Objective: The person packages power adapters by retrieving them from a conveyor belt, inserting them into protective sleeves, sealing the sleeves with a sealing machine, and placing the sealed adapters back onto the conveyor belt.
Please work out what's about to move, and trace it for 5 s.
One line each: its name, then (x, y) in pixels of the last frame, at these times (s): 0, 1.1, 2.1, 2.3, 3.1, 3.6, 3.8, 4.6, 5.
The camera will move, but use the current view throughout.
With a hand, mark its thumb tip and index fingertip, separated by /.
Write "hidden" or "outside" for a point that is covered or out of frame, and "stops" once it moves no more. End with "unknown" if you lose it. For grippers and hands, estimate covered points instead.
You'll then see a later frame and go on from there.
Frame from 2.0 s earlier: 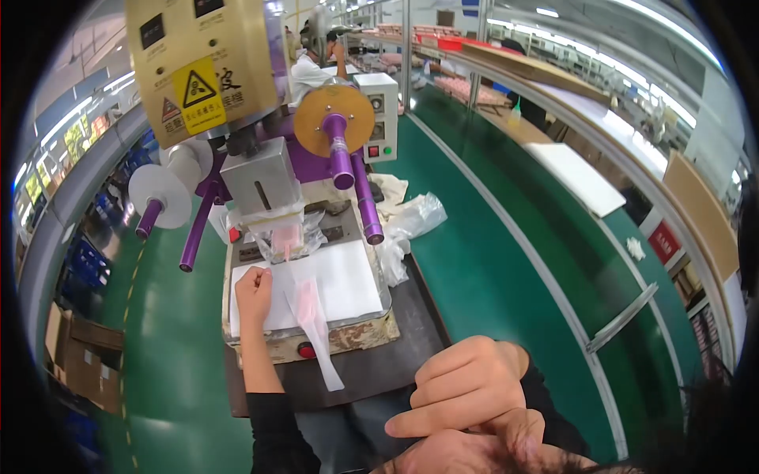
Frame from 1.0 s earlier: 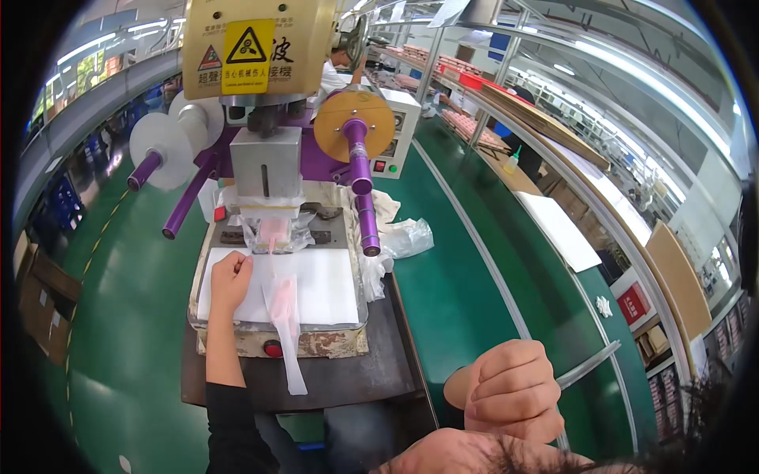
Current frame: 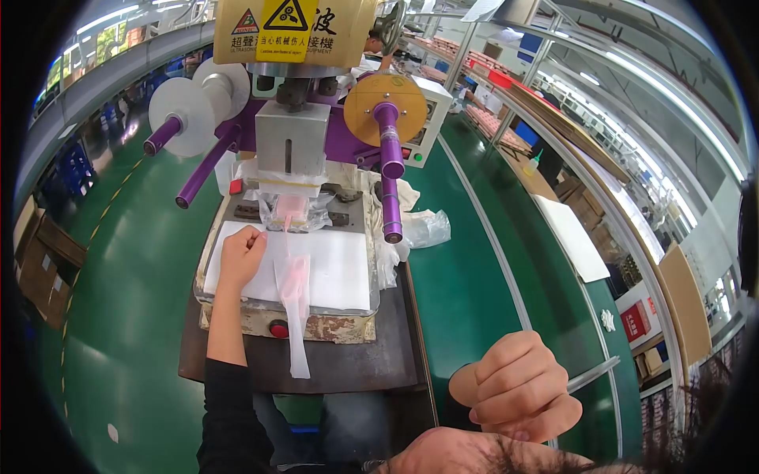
right hand: (487, 432)/(521, 431) (493, 434)/(500, 434) (482, 425)/(470, 422) (483, 426)/(468, 421) (491, 426)/(472, 420) (495, 426)/(477, 418) (496, 423)/(479, 416) (503, 430)/(483, 420) (489, 290)/(490, 291)

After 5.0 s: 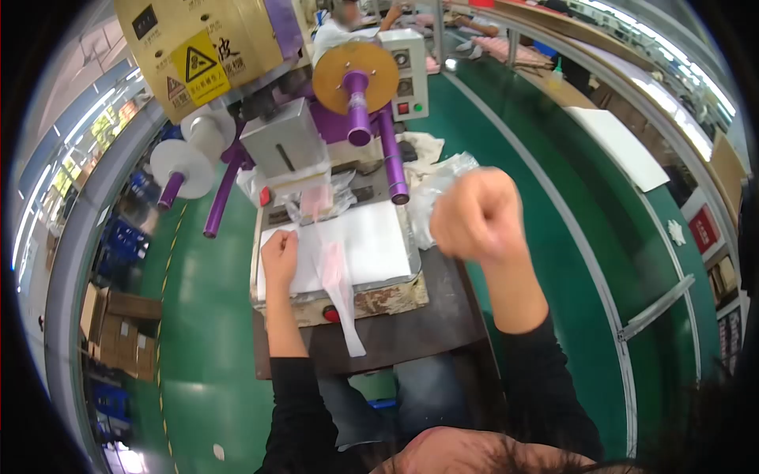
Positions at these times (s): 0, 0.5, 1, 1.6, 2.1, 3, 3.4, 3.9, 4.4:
right hand: (470, 241)/(483, 239) (450, 176)/(446, 179) (442, 178)/(438, 181) (445, 172)/(444, 183) (437, 227)/(416, 219) (504, 430)/(374, 313) (509, 433)/(382, 342) (528, 428)/(394, 399) (568, 390)/(446, 404)

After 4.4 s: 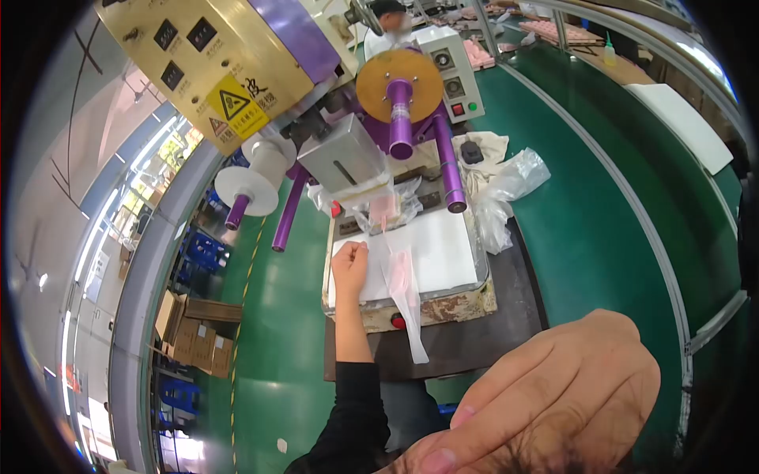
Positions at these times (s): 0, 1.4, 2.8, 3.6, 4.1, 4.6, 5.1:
right hand: (582, 440)/(448, 431) (547, 429)/(456, 439) (534, 452)/(439, 443) (577, 401)/(479, 428) (578, 416)/(483, 447) (560, 453)/(477, 471) (582, 469)/(509, 472)

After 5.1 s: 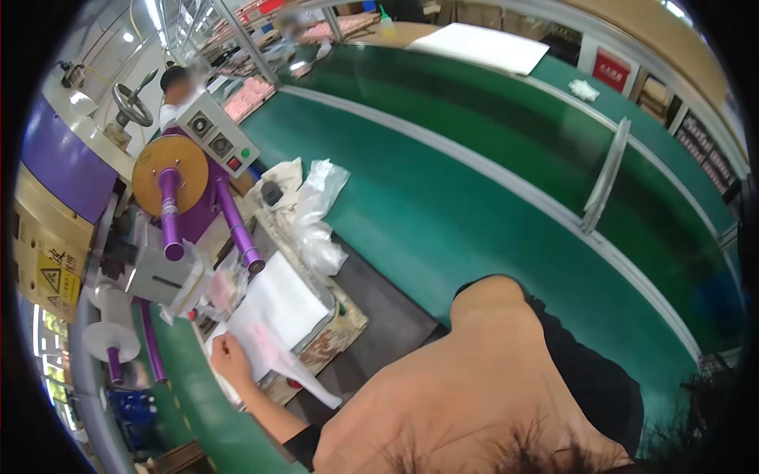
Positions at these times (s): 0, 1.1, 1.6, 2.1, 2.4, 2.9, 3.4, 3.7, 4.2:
left hand: (227, 333)/(230, 340) (227, 332)/(232, 340) (229, 333)/(233, 339) (230, 333)/(233, 341) (229, 332)/(232, 339) (234, 332)/(235, 339) (236, 333)/(235, 339) (238, 330)/(236, 338) (244, 325)/(238, 334)
right hand: (518, 444)/outside (542, 442)/(461, 470) (503, 455)/outside (481, 457)/outside (498, 433)/outside (503, 420)/outside (434, 453)/outside (423, 451)/outside outside

